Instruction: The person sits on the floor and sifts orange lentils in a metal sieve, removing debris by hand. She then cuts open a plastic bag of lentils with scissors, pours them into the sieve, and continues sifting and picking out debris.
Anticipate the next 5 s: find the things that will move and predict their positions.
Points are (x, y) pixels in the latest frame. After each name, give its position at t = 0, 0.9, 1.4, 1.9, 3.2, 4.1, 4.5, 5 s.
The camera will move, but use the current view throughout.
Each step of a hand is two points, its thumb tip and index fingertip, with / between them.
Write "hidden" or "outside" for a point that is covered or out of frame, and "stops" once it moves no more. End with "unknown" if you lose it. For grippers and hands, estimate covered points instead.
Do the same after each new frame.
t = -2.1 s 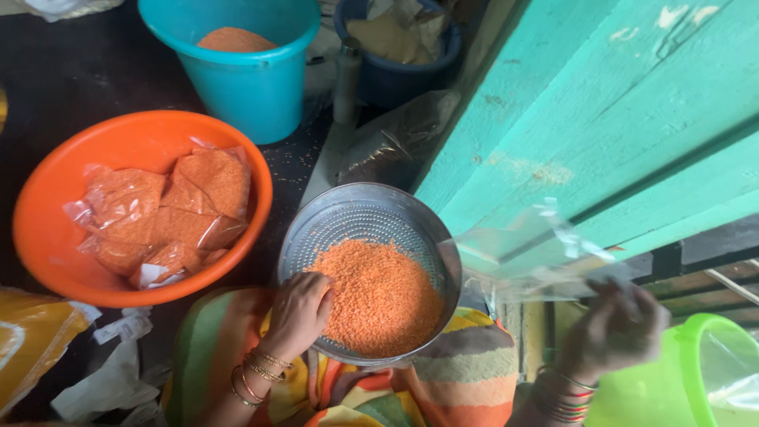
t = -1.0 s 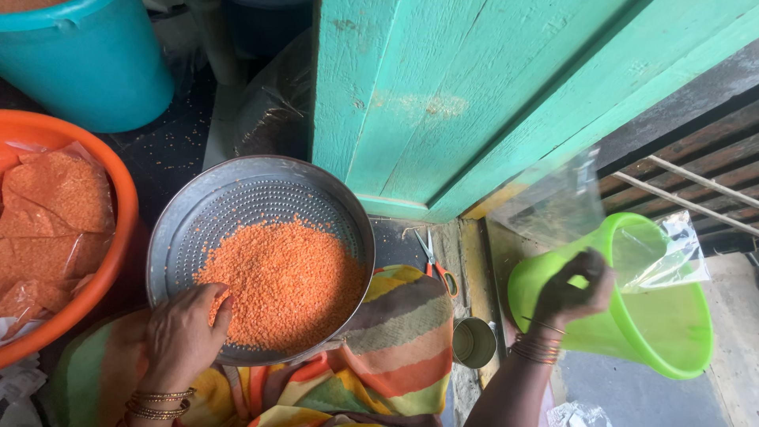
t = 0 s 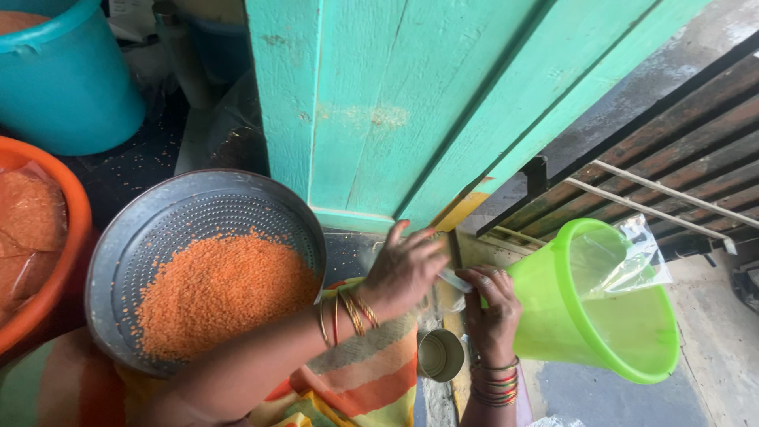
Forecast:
empty clear plastic bag: (455, 281) (448, 267) (453, 280) (441, 284) (452, 274) (451, 240) (489, 286) (459, 278)
left hand: (438, 264)/(445, 254) (429, 220)/(441, 224) (438, 233)/(452, 228) (434, 240)/(433, 240) (391, 219)/(394, 204) (405, 214)/(424, 208) (428, 251)/(400, 221) (423, 220)/(430, 209)
right hand: (475, 280)/(473, 268) (426, 296)/(404, 273) (453, 300)/(442, 266) (404, 280)/(424, 243) (418, 283)/(437, 234) (456, 279)/(455, 275) (488, 275)/(490, 227) (414, 279)/(412, 257)

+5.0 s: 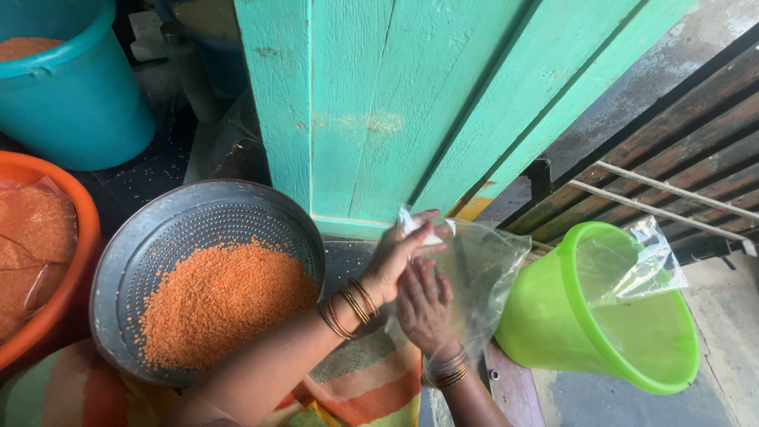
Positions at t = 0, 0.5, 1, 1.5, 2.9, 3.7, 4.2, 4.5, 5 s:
empty clear plastic bag: (463, 285) (468, 250) (473, 291) (467, 297) (454, 294) (428, 243) (427, 255) (455, 302) (414, 307)
left hand: (424, 227)/(433, 216) (421, 236)/(446, 238) (424, 264)/(416, 239) (428, 251)/(438, 260) (418, 255)/(438, 252) (358, 220)/(387, 208) (358, 229)/(388, 225) (402, 273)/(396, 241) (370, 243)/(395, 238)
right hand: (418, 287)/(415, 264) (447, 271)/(469, 248) (482, 293)/(484, 244) (435, 266)/(458, 235) (412, 272)/(436, 243) (462, 293)/(467, 280) (478, 293)/(467, 285) (460, 297)/(455, 248) (358, 311)/(353, 272)

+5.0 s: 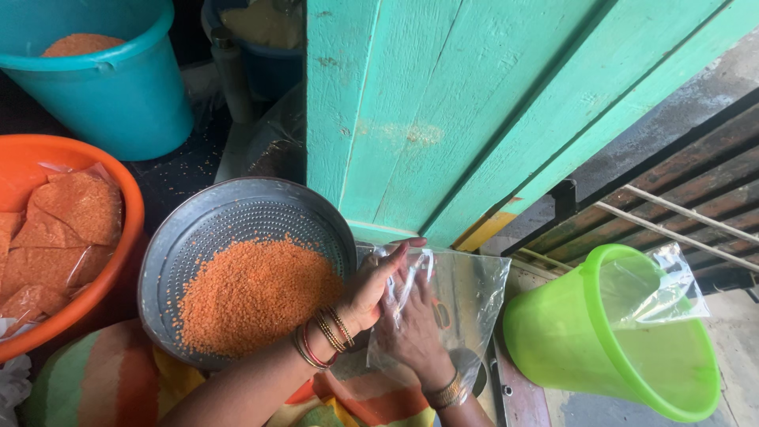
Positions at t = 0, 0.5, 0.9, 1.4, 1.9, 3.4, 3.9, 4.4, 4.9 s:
round metal sieve with orange lentils: (247, 275) (247, 275) (247, 275) (247, 275) (247, 275) (261, 279) (253, 279) (211, 287) (285, 271)
empty clear plastic bag: (439, 314) (391, 225) (412, 250) (380, 243) (379, 263) hidden hidden hidden hidden
left hand: (401, 248)/(424, 246) (314, 199)/(349, 190) (355, 220)/(390, 221) (315, 221)/(351, 213) (320, 242)/(357, 237) (197, 273)/(199, 251) (203, 260)/(216, 249) (151, 282)/(179, 279) (230, 263)/(247, 253)
right hand: (381, 314)/(380, 276) (529, 297)/(549, 280) (421, 278)/(440, 244) (407, 324)/(413, 298) (476, 327)/(498, 306) (397, 272)/(398, 247) (379, 292)/(387, 253) (340, 294)/(350, 252) (404, 278)/(410, 245)

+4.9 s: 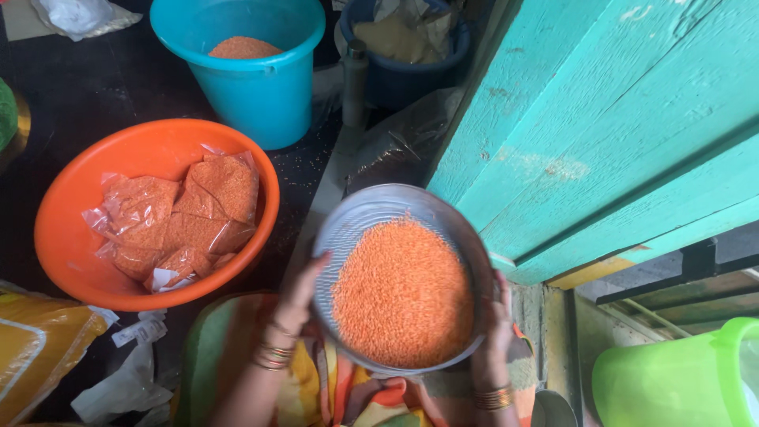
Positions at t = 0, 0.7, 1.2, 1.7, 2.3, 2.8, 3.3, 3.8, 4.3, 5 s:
round metal sieve with orange lentils: (402, 279) (406, 280) (388, 276) (334, 282) (372, 281) (422, 280) (357, 277) (385, 280) (427, 284) (414, 279)
left hand: (325, 255)/(337, 247) (335, 255)/(345, 248) (313, 259)/(322, 253) (262, 267)/(277, 269) (294, 265)/(309, 264) (354, 262)/(349, 236) (275, 259)/(291, 260) (308, 266)/(323, 266) (360, 263)/(346, 239) (342, 256)/(344, 240)
right hand: (489, 301)/(497, 269) (493, 305)/(501, 275) (477, 302)/(484, 268) (415, 314)/(443, 274) (458, 313)/(462, 283) (506, 314)/(512, 285) (437, 314)/(443, 282) (468, 315)/(473, 280) (507, 319)/(514, 288) (497, 315)/(500, 283)

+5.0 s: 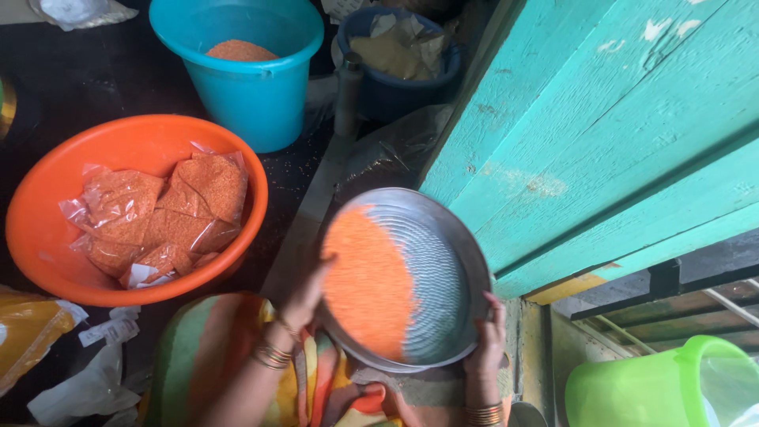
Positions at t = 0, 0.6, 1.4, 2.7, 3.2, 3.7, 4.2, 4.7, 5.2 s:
round metal sieve with orange lentils: (404, 280) (353, 276) (365, 278) (351, 282) (364, 277) (361, 287) (364, 292) (364, 290) (358, 281)
left hand: (333, 256)/(335, 241) (274, 260)/(289, 255) (288, 257)/(304, 254) (272, 267)/(288, 263) (285, 248)/(293, 236) (294, 229)/(297, 225) (291, 223)/(296, 222) (290, 223)/(295, 222) (295, 225)/(307, 203)
right hand: (482, 321)/(486, 290) (429, 321)/(440, 288) (438, 321)/(450, 295) (431, 328)/(442, 300) (448, 323)/(453, 294) (420, 260)/(418, 249) (392, 235)/(394, 233) (403, 229)/(401, 227) (410, 220)/(403, 214)

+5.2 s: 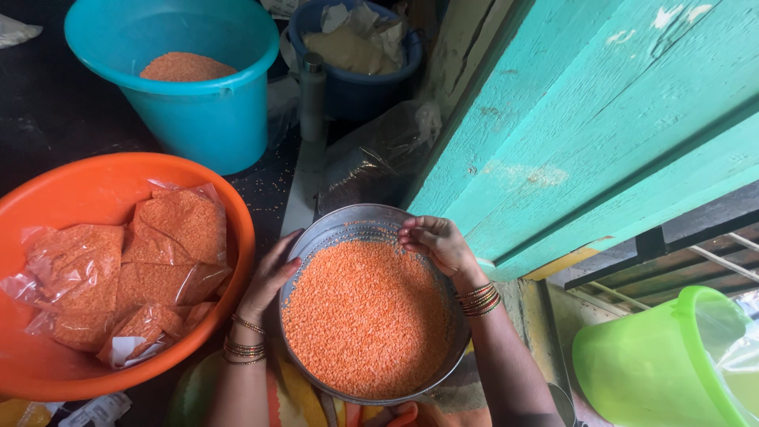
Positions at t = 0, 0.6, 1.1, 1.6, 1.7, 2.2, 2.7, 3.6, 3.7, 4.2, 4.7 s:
right hand: (414, 231)/(405, 225) (416, 229)/(412, 224) (437, 221)/(430, 213) (338, 314)/(330, 310) (324, 316)/(317, 312) (372, 266)/(348, 252) (410, 249)/(399, 237) (339, 271)/(333, 269) (352, 258)/(348, 252) (342, 273)/(335, 268) (326, 304)/(329, 299)

